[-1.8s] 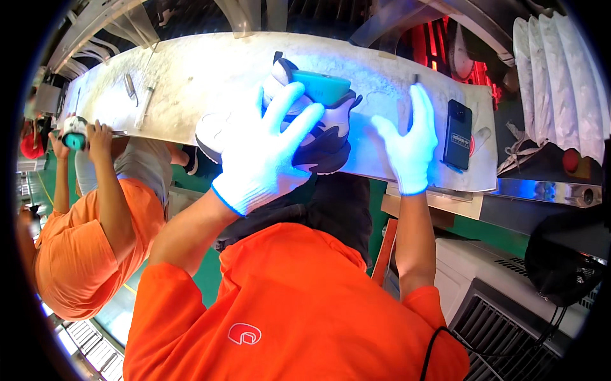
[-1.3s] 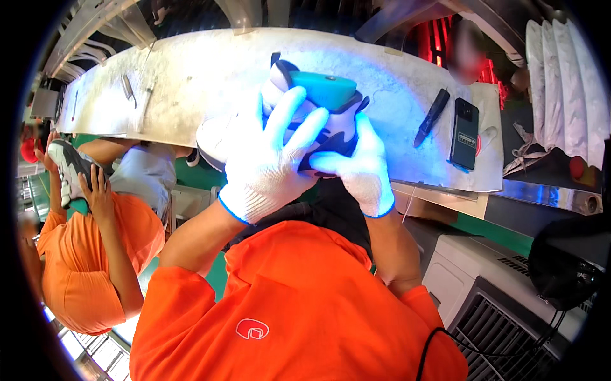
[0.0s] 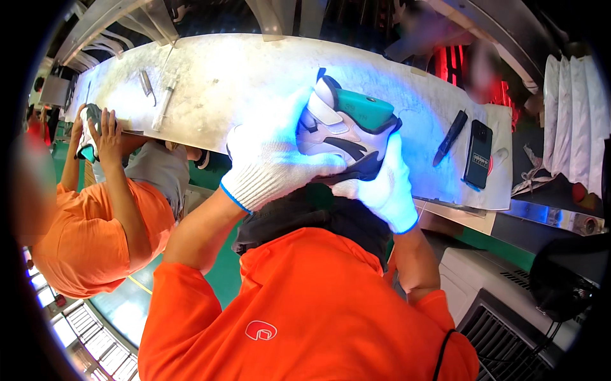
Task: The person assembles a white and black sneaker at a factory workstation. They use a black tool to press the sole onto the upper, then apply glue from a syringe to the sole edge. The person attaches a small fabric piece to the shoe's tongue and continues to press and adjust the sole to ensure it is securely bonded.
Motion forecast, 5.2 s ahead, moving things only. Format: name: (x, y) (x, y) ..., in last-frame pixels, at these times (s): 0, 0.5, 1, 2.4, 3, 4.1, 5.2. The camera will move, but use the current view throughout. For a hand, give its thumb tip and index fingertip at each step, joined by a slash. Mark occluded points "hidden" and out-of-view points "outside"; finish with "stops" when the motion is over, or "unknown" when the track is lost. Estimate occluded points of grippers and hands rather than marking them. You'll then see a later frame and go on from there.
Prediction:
white and black sneaker: (334, 138) (317, 140) (332, 146) (313, 183) (315, 183) (298, 167) (315, 113)
clear glue syringe: (162, 109) (162, 109) (162, 109) (162, 109) (162, 109) (162, 109) (259, 116)
left hand: (337, 163)/(315, 104) (266, 155)/(246, 85) (310, 240)/(303, 222) (261, 179)/(269, 117) (273, 195)/(285, 133) (261, 232)/(253, 154) (267, 138)/(270, 130)
right hand: (336, 180)/(372, 130) (340, 169)/(374, 126) (357, 183)/(397, 130) (351, 217)/(362, 176) (359, 188)/(370, 179) (359, 103)/(360, 90) (264, 157)/(254, 106)

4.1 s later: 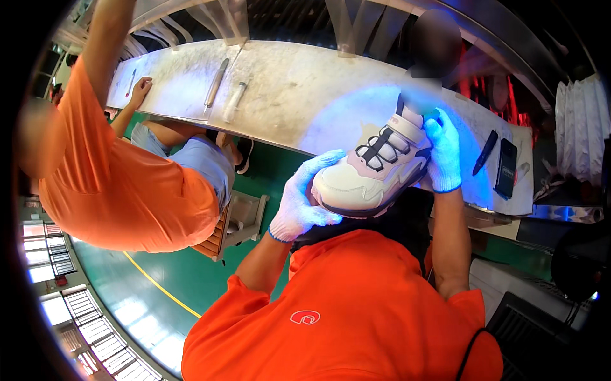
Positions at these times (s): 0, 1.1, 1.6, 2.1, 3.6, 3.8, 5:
white and black sneaker: (377, 167) (407, 121) (397, 127) (423, 151) (421, 165) stops
clear glue syringe: (234, 101) (343, 119) (450, 110) (455, 171) (411, 201) (409, 202) (402, 195)
left hand: (341, 221)/(335, 153) (357, 138)/(355, 133) (345, 151)/(349, 111) (326, 109)/(372, 121) (360, 140)/(393, 142) stops
right hand: (424, 119)/(421, 109) (358, 153)/(363, 108) (441, 124)/(453, 106) (439, 183)/(462, 158) (434, 240)/(426, 206) (435, 240)/(426, 207) (428, 236)/(422, 203)

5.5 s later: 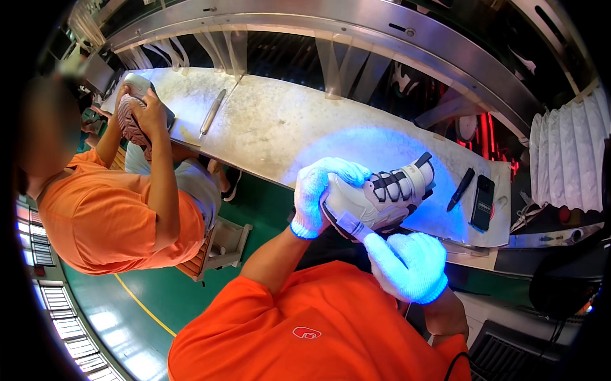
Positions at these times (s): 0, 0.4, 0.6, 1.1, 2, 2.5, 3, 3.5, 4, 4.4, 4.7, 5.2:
white and black sneaker: (377, 200) (376, 199) (378, 199) (373, 198) (372, 201) (370, 201) stops
clear glue syringe: (355, 228) (359, 230) (360, 231) (345, 229) (351, 232) (349, 230) (345, 224) (335, 220) (331, 218) (328, 221) (329, 225) (325, 220)
left hand: (318, 175)/(351, 180) (314, 178)/(352, 179) (315, 178)/(354, 182) (316, 181)/(347, 183) (322, 188)/(345, 183) (320, 186)/(346, 184) (308, 183)/(343, 184) (290, 172)/(334, 184) (291, 173)/(333, 182) (282, 170)/(327, 180) (281, 166)/(327, 180) (290, 189)/(332, 182)
right hand: (377, 253)/(364, 233) (387, 259)/(373, 236) (390, 264)/(374, 237) (371, 260)/(359, 237) (375, 265)/(368, 236) (373, 264)/(362, 232) (368, 258)/(360, 226) (360, 253)/(349, 220) (361, 245)/(349, 219) (360, 252)/(348, 227) (351, 255)/(363, 256) (339, 248)/(353, 252)

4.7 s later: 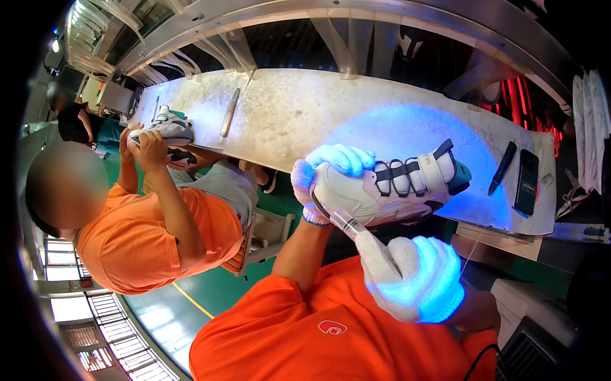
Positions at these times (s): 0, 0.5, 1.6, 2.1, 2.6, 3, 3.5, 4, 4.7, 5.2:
white and black sneaker: (387, 190) (388, 193) (393, 178) (396, 181) (394, 182) (394, 181) (393, 182) (393, 180) (398, 170) (402, 173)
clear glue syringe: (347, 225) (341, 221) (362, 205) (364, 204) (358, 203) (364, 205) (361, 203) (359, 198) (448, 131) (476, 137)
left hand: (290, 166)/(342, 174) (301, 190)/(348, 176) (310, 137)/(358, 152) (317, 145)/(363, 154) (315, 146)/(360, 154) (315, 149)/(359, 156) (315, 147)/(359, 154) (315, 142)/(360, 155) (329, 120)/(365, 133) (332, 121)/(369, 135)
right hand: (372, 256)/(385, 260) (357, 251)/(372, 256) (389, 239)/(373, 205) (389, 238)/(371, 204) (382, 238)/(366, 208) (389, 241)/(377, 211) (393, 234)/(378, 209) (386, 230)/(374, 203) (485, 148)/(448, 130) (506, 154)/(467, 131)

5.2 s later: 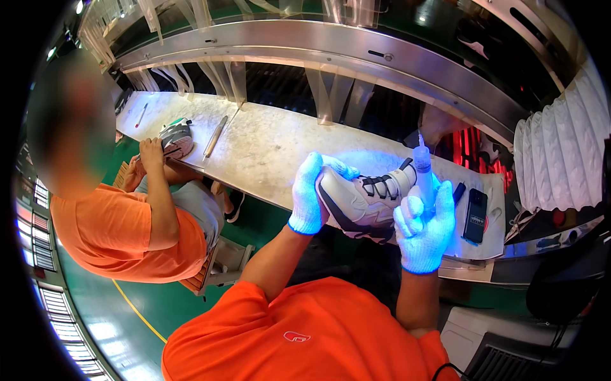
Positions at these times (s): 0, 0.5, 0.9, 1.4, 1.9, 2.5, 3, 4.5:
white and black sneaker: (363, 202) (364, 204) (369, 202) (371, 201) (372, 203) (382, 200) (382, 199) (393, 201)
clear glue syringe: (424, 173) (443, 150) (469, 132) (468, 137) (422, 157) (396, 208) (390, 208) (397, 217)
left hand: (311, 155)/(339, 170) (315, 154)/(343, 170) (320, 153)/(346, 169) (323, 145)/(350, 165) (327, 148)/(354, 166) (334, 150)/(362, 169) (335, 154)/(363, 173) (346, 157)/(369, 175)
right hand: (448, 185)/(417, 169) (454, 166)/(437, 159) (461, 142)/(458, 140) (463, 142)/(457, 149) (429, 178)/(424, 168) (397, 219)/(402, 206) (395, 219)/(400, 207) (394, 231)/(400, 219)

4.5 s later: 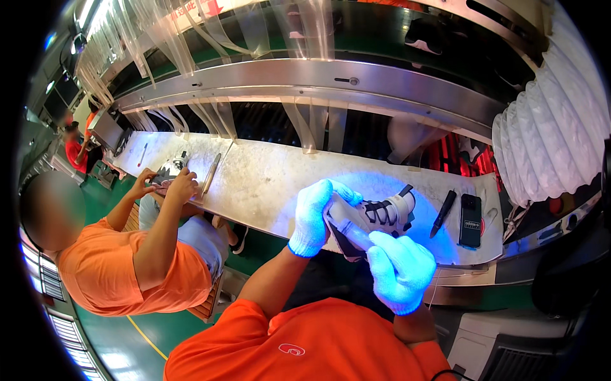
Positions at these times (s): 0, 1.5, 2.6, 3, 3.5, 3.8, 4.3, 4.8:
white and black sneaker: (372, 219) (266, 267) (259, 263) (301, 252) (444, 239) (470, 228) (461, 210) (462, 207)
black pen-shaped tool: (443, 213) (443, 213) (443, 213) (443, 213) (445, 208) (447, 205) (413, 222) hidden
clear glue syringe: (355, 234) (276, 154) (234, 193) (240, 190) (240, 190) (240, 190) (240, 190) hidden
left hand: (321, 183)/(348, 197) (211, 214)/(234, 239) (214, 215)/(236, 240) (260, 190)/(278, 214) (418, 189)/(426, 195) (442, 209)/(444, 193) (410, 229)/(407, 209) (360, 146)/(358, 128)
right hand: (371, 248)/(375, 235) (303, 154)/(295, 162) (242, 184)/(257, 193) (346, 274)/(348, 236) (460, 275)/(469, 245) (485, 253)/(481, 239) (468, 235)/(482, 229) (401, 221)/(403, 212)

